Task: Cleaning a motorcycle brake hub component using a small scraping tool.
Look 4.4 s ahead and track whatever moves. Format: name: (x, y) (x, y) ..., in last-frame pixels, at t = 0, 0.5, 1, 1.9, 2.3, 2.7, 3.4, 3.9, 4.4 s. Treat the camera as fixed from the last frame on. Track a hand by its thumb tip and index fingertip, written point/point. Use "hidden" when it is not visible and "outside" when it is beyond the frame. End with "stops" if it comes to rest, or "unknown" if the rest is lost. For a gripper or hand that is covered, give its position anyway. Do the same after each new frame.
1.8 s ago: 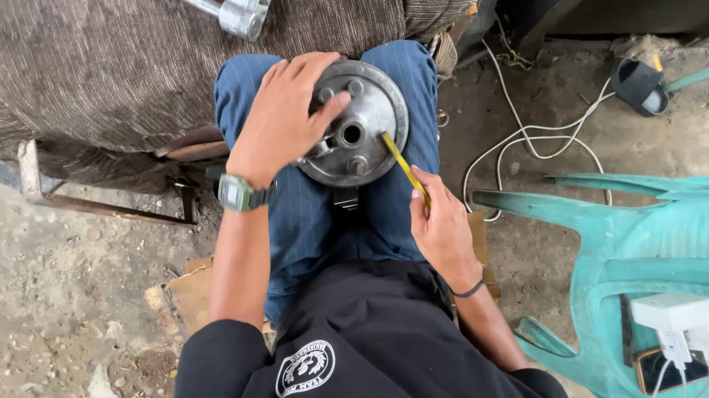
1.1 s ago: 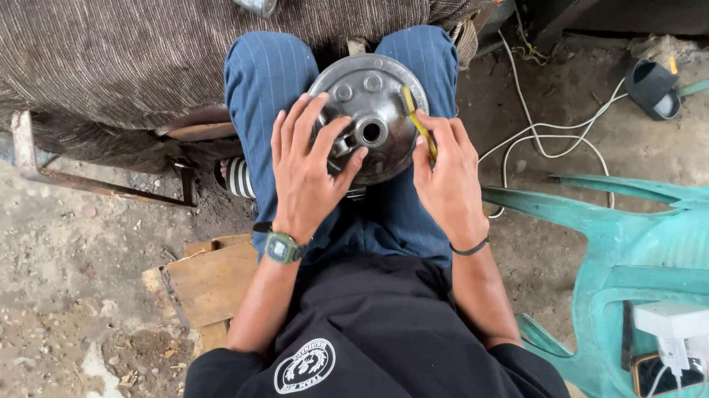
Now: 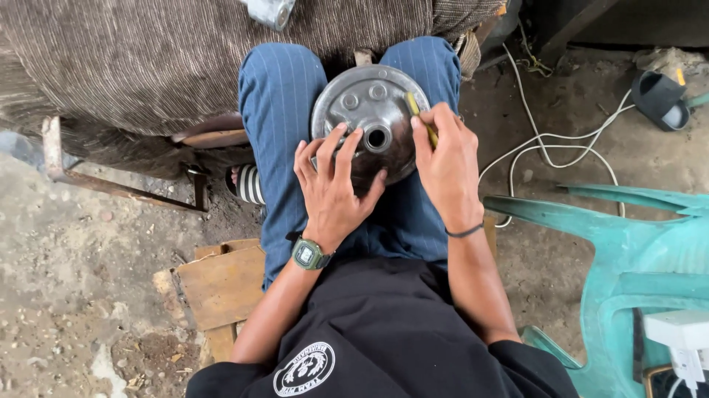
yellow-handled scraping brush: (429, 130) (429, 133) (430, 170) (442, 136) (443, 145) (438, 160) (436, 167) (426, 180) (432, 176)
left hand: (385, 168)/(359, 130) (383, 168)/(358, 131) (383, 167)/(360, 131) (355, 166)/(326, 133) (336, 129)/(320, 112) (350, 89)/(349, 92) (356, 131)/(310, 89) (372, 156)/(317, 96) (371, 163)/(319, 98)
right hand: (416, 122)/(423, 125) (417, 123)/(425, 128) (417, 161)/(424, 165) (431, 119)/(437, 115) (445, 133)/(430, 130) (418, 149)/(423, 150) (412, 152)/(416, 153) (398, 166)/(403, 164) (405, 161)/(412, 162)

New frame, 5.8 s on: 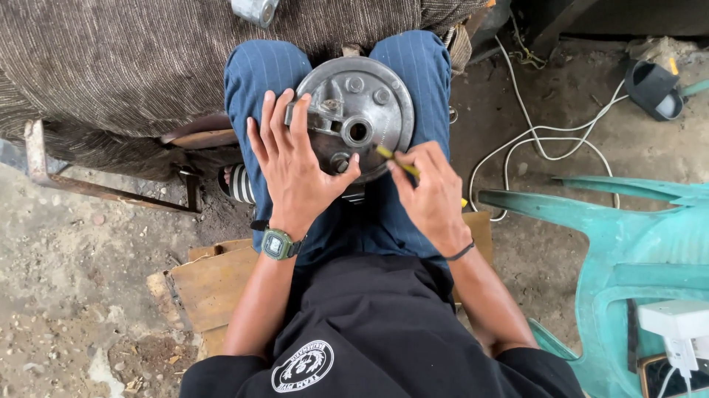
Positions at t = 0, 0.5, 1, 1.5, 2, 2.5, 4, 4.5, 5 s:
yellow-handled scraping brush: (418, 175) (421, 171) (412, 178) (414, 178) (425, 168) (427, 160) (434, 149) stops
right hand: (389, 163)/(399, 164) (394, 157)/(403, 160) (382, 168)/(393, 169) (384, 167)/(395, 168) (396, 156)/(407, 157) (394, 156)/(405, 155) (388, 153)/(408, 147) (391, 154)/(414, 143) (387, 158)/(411, 149)

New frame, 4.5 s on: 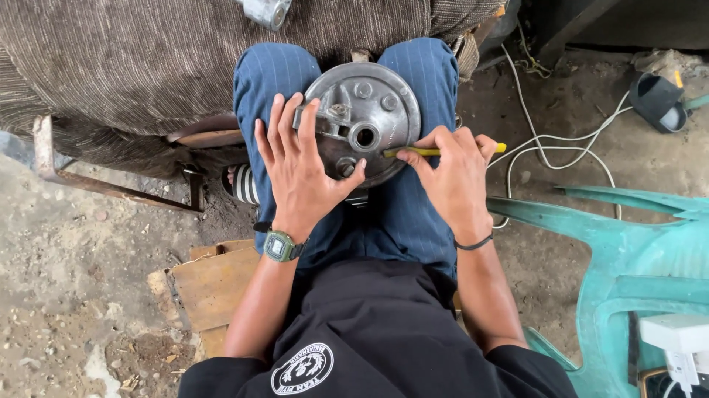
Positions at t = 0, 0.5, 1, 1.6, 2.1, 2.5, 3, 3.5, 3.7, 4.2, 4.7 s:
right hand: (399, 158)/(421, 149) (394, 163)/(418, 155) (388, 166)/(413, 161) (395, 160)/(419, 154) (395, 161)/(418, 154) (392, 165)/(415, 160) (393, 164)/(417, 160) (393, 162)/(417, 158) stops

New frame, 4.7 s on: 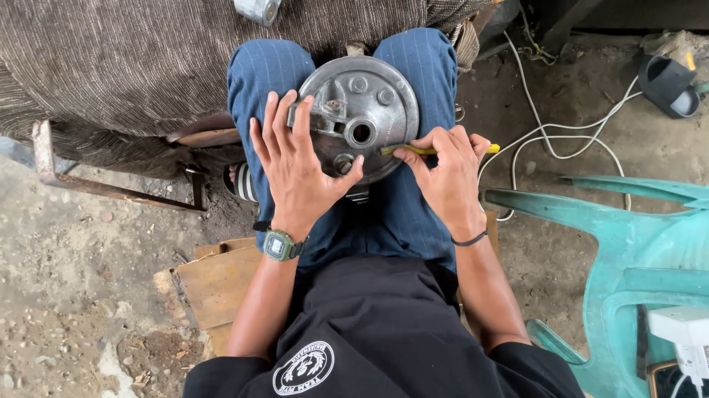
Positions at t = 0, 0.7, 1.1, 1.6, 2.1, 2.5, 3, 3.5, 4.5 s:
yellow-handled scraping brush: (438, 150) (439, 150) (438, 150) (438, 149) (437, 150) (438, 150) (440, 151) (439, 149) (421, 171)
left hand: (364, 153)/(309, 98) (364, 152)/(309, 97) (364, 152)/(309, 97) (364, 154)/(309, 97) (364, 152)/(309, 97) (363, 152)/(308, 97) (365, 152)/(309, 97) (364, 152)/(309, 96) (377, 184)/(370, 173)
right hand: (393, 153)/(417, 149) (392, 153)/(417, 149) (393, 152)/(418, 149) (395, 148)/(419, 148) (400, 151)/(419, 149) (402, 152)/(420, 149) (402, 148)/(420, 146) (414, 145)/(420, 144) (396, 180)/(402, 173)

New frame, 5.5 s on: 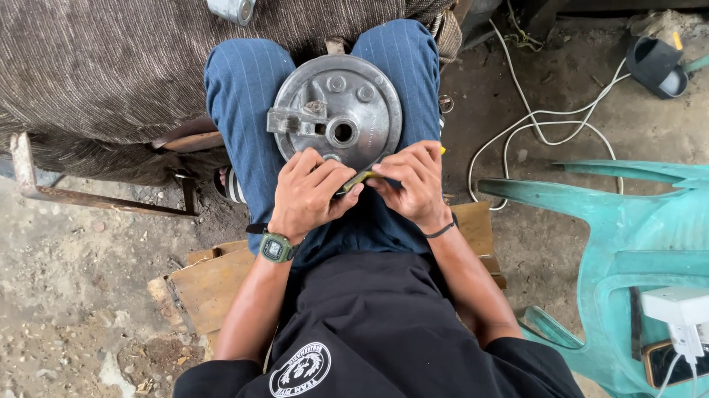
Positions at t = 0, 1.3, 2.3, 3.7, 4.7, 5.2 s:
yellow-handled scraping brush: (391, 170) (404, 177) (411, 181) (411, 176) (414, 168) (408, 178)
left hand: (359, 185)/(351, 178) (339, 163)/(329, 147) (334, 159)/(332, 155) (325, 150)/(311, 128) (349, 155)/(314, 119) (330, 152)/(327, 115)
right hand: (367, 180)/(373, 166) (436, 192)/(415, 192) (424, 184)/(426, 206) (421, 180)/(430, 206) (422, 170)/(420, 173) (411, 180)/(418, 188)

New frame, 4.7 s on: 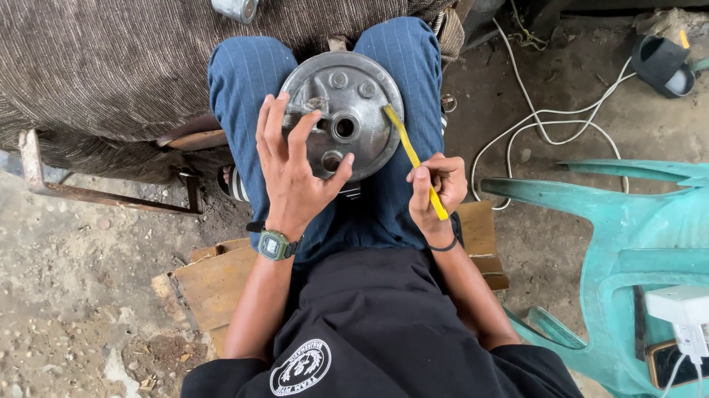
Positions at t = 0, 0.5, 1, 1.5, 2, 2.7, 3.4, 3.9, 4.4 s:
yellow-handled scraping brush: (417, 164) (410, 174) (414, 173) (411, 173) (398, 185) (402, 181) (413, 174) (407, 179) (410, 173)
left hand: (351, 150)/(317, 113) (333, 147)/(329, 110) (326, 142)/(326, 115) (335, 91)/(319, 105) (347, 64)/(321, 100) (333, 45)/(310, 88) (324, 43)/(307, 89) (327, 43)/(315, 74) (330, 90)/(321, 82)
right hand: (425, 166)/(422, 169) (413, 176)/(420, 184) (417, 174)/(423, 185) (416, 175)/(422, 186) (397, 187)/(410, 199) (403, 181)/(414, 195) (418, 174)/(426, 190) (410, 180)/(421, 193) (415, 173)/(424, 189)

